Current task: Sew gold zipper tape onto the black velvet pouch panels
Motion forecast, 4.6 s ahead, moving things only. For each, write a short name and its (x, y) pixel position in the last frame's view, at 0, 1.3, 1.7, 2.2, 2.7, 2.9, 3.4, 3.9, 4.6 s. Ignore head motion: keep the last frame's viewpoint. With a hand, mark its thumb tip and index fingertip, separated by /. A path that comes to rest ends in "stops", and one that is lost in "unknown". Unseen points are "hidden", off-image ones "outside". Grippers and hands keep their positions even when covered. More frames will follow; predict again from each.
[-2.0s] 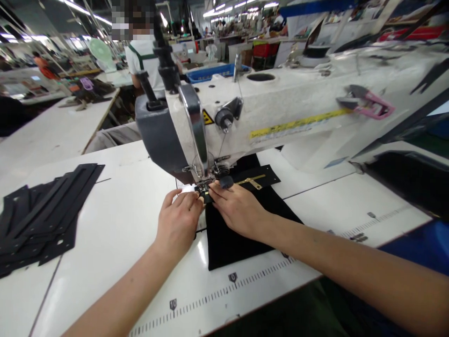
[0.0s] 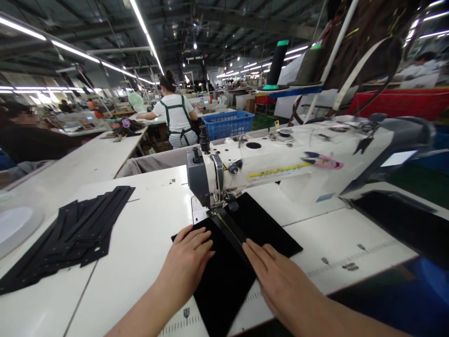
black velvet pouch panel with gold zipper: (235, 245) (235, 247) (243, 243) (248, 249) (248, 248) (249, 248) (251, 249) (246, 255) (249, 254)
left hand: (211, 247)/(217, 242) (223, 226)/(225, 224) (217, 218)/(218, 219) (215, 250)/(225, 243) (213, 244)/(224, 236) (214, 246)/(224, 238) (216, 244)/(222, 239) (212, 242)/(215, 229) (218, 239)/(223, 229)
right hand: (265, 265)/(243, 242) (257, 230)/(247, 231) (191, 276)/(195, 253) (258, 206)/(248, 204) (256, 204)/(250, 205) (255, 203)/(254, 208) (249, 198)/(250, 200) (227, 230)/(220, 220) (227, 231)/(221, 219)

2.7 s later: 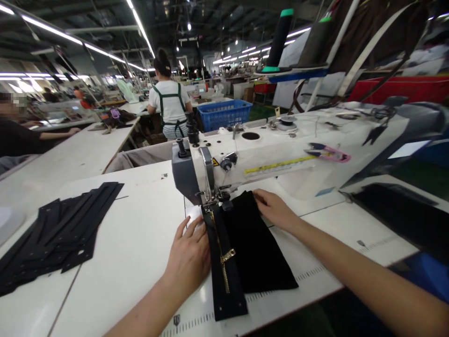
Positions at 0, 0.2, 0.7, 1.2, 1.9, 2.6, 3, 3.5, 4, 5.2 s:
black velvet pouch panel with gold zipper: (243, 248) (244, 248) (246, 248) (240, 257) (244, 254) (239, 242) (237, 231) (237, 223) (233, 219) (236, 216)
left hand: (205, 246)/(217, 236) (207, 248)/(217, 238) (208, 246)/(215, 239) (204, 243)/(208, 229) (210, 240)/(216, 228) (206, 232)/(213, 222) (208, 240)/(215, 234) (211, 251)/(218, 243) (209, 262)/(216, 245) (211, 239)/(218, 237)
right hand: (252, 201)/(246, 202) (250, 200)/(250, 204) (245, 194)/(246, 195) (221, 230)/(213, 218) (221, 231)/(215, 218) (218, 221)/(210, 215) (222, 244)/(214, 226) (223, 239)/(221, 239) (227, 253)/(222, 258) (228, 245)/(214, 222)

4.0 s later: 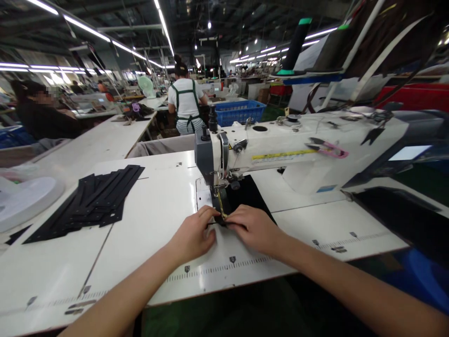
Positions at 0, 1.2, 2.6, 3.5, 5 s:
black velvet pouch panel with gold zipper: (239, 198) (241, 198) (239, 190) (239, 189) (232, 188)
left hand: (215, 229)/(223, 217) (219, 213)/(224, 213) (213, 206)/(220, 205) (216, 200)/(219, 199) (214, 198)/(215, 200)
right hand: (231, 224)/(227, 228) (232, 221)/(221, 203) (224, 197)/(224, 194) (227, 200)/(219, 199) (221, 199)/(219, 195)

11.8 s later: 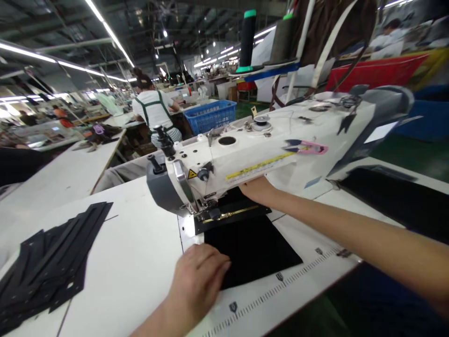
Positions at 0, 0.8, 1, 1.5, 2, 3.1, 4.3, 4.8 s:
black velvet pouch panel with gold zipper: (242, 229) (233, 231) (236, 231) (237, 229) (237, 229) (235, 228) (236, 229) (232, 229)
left hand: (224, 261)/(232, 258) (200, 234)/(204, 229) (201, 234)/(204, 229) (201, 231)/(204, 227) (204, 228)/(203, 228) (200, 229)/(202, 228) stops
right hand: (233, 185)/(232, 183) (216, 226)/(204, 224) (218, 225)/(206, 224) (216, 223)/(205, 224) (217, 223)/(207, 224) (221, 196)/(221, 203) (210, 225)/(203, 224) (224, 198)/(220, 204)

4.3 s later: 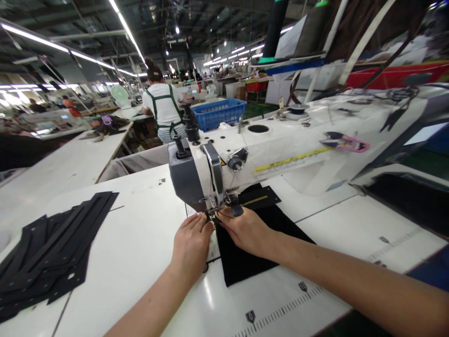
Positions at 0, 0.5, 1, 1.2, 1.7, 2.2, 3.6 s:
right hand: (223, 222)/(215, 221) (243, 194)/(238, 200) (242, 189)/(240, 193) (242, 190)/(241, 195) (235, 204)/(231, 207) (224, 220)/(217, 218) (223, 220)/(215, 219)

